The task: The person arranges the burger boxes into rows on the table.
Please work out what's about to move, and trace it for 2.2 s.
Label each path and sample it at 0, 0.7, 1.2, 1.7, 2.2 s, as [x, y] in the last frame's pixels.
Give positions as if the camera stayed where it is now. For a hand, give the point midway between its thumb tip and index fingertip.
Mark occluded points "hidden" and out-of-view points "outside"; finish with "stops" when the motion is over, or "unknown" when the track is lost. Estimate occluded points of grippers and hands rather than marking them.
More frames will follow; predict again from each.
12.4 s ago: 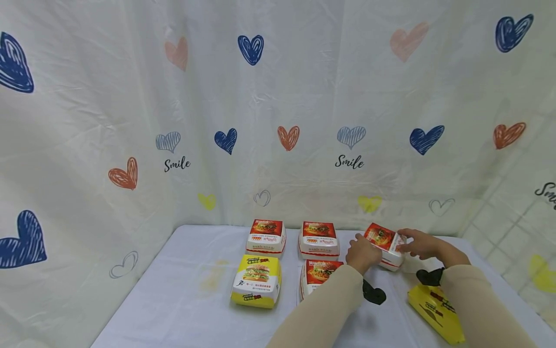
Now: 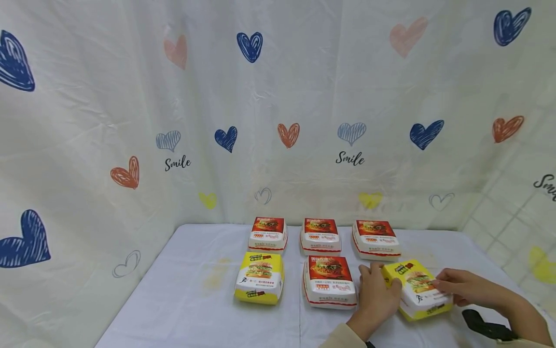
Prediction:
yellow burger box: [416, 287] [411, 286] [405, 285] [402, 284] [401, 283]
left hand: [402, 274] [398, 272] [393, 270] stops

